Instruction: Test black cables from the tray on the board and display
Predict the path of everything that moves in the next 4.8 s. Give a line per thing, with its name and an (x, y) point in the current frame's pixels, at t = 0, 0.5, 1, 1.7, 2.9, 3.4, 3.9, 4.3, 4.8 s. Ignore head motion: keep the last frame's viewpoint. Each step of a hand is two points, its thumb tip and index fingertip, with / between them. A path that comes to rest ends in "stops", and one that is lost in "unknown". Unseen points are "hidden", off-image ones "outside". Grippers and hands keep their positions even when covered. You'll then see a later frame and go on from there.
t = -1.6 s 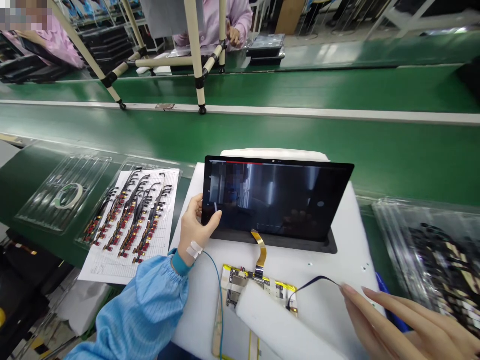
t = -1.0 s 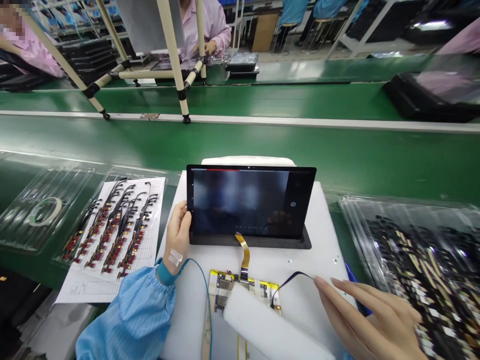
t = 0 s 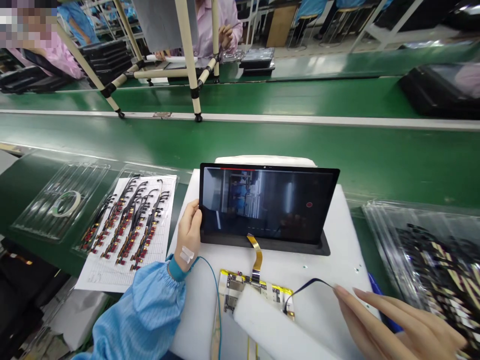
black flat ribbon cable: (308, 282) (308, 282) (308, 281) (305, 272) stops
left hand: (199, 209)/(203, 200) (199, 209)/(202, 200) (199, 209)/(204, 200) (199, 207)/(204, 200) (200, 207)/(206, 200) (205, 210)/(206, 201) (208, 214)/(207, 203) (209, 215)/(208, 203) (212, 218)/(205, 200)
right hand: (345, 295)/(334, 287) (348, 296)/(331, 286) (340, 291)/(337, 283) (335, 280)/(329, 279) (336, 279)/(324, 270) (337, 279)/(334, 273) (342, 287)/(326, 280) (341, 287)/(324, 280) (345, 288)/(324, 277)

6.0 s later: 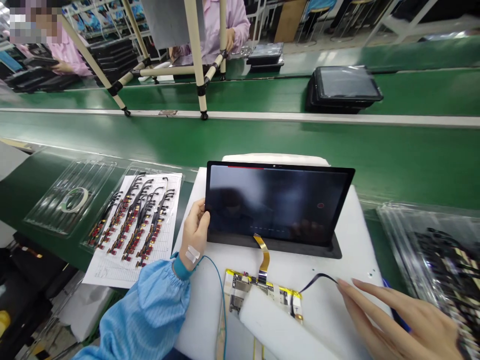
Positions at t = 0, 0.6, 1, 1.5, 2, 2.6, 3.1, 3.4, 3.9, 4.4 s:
black flat ribbon cable: (316, 277) (316, 276) (317, 276) (315, 276) (319, 276) (319, 276) (322, 280) (324, 281) (331, 284) (325, 281)
left hand: (207, 210)/(210, 197) (206, 209)/(211, 197) (207, 208)/(212, 198) (235, 236)/(250, 218) (257, 250)/(264, 227) (242, 244)/(259, 225) (315, 234)/(341, 202) (317, 208)/(331, 181) (296, 229)/(314, 193) (205, 198)/(184, 176)
right hand: (348, 288)/(340, 282) (345, 284)/(340, 272) (348, 286)/(345, 278) (348, 287)/(340, 281) (360, 290)/(345, 284) (363, 291)/(341, 282) (372, 294)/(341, 280) (373, 295)/(342, 281) (383, 301)/(348, 285) (381, 297)/(346, 282)

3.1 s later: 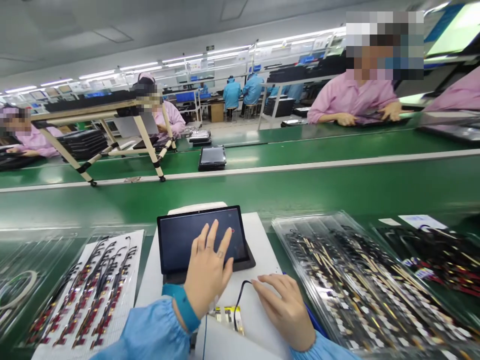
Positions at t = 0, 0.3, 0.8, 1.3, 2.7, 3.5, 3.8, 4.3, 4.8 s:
left hand: (224, 251)/(229, 228) (231, 235)/(232, 216) (221, 252)/(221, 225) (162, 245)/(144, 231) (161, 247)/(156, 236) (159, 248)/(160, 237) (158, 247)/(160, 236) (158, 247)/(161, 237) (173, 250)/(165, 238)
right hand: (264, 283)/(252, 281) (265, 284)/(252, 281) (265, 284)/(253, 282) (266, 283)/(252, 281) (261, 284)/(248, 279) (261, 286)/(255, 285) (261, 286)/(249, 279) (261, 285)/(253, 283) (260, 284)/(246, 273)

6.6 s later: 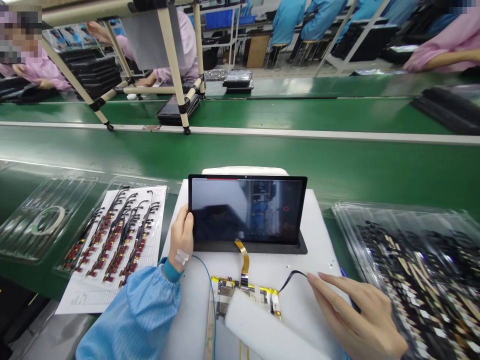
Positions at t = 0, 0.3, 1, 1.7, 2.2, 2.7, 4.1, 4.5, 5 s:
black flat ribbon cable: (291, 274) (294, 280) (295, 281) (296, 280) (295, 279) (283, 269) (269, 269) stops
left hand: (190, 211)/(198, 205) (190, 212)/(197, 206) (189, 211)/(197, 207) (189, 211)/(196, 206) (192, 213)/(195, 204) (199, 216)/(188, 197) (264, 315)/(279, 309) (254, 312)/(257, 300) (260, 325)/(279, 317)
right hand: (316, 278)/(309, 269) (322, 286)/(314, 283) (329, 290)/(316, 281) (325, 287)/(315, 280) (324, 285)/(319, 282) (303, 276)/(294, 267) (298, 221)/(320, 199) (313, 222)/(339, 200) (312, 222)/(329, 201)

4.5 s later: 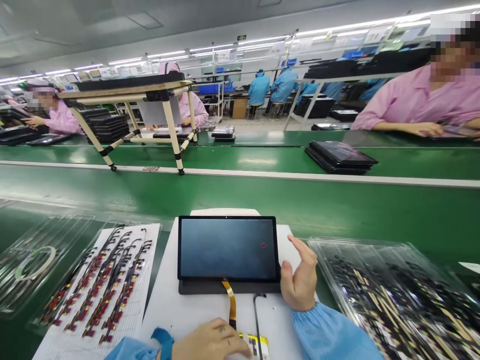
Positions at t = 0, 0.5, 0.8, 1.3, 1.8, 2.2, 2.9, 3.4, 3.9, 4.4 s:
left hand: outside/(248, 354) outside outside outside outside outside outside outside outside outside
right hand: (284, 259)/(296, 239) (285, 259)/(292, 239) (286, 258)/(291, 239) (286, 258)/(287, 239) (272, 268)/(264, 249) (250, 284)/(239, 260) (278, 266)/(280, 249) (287, 263)/(287, 245) (288, 263)/(283, 244) (280, 260)/(273, 243)

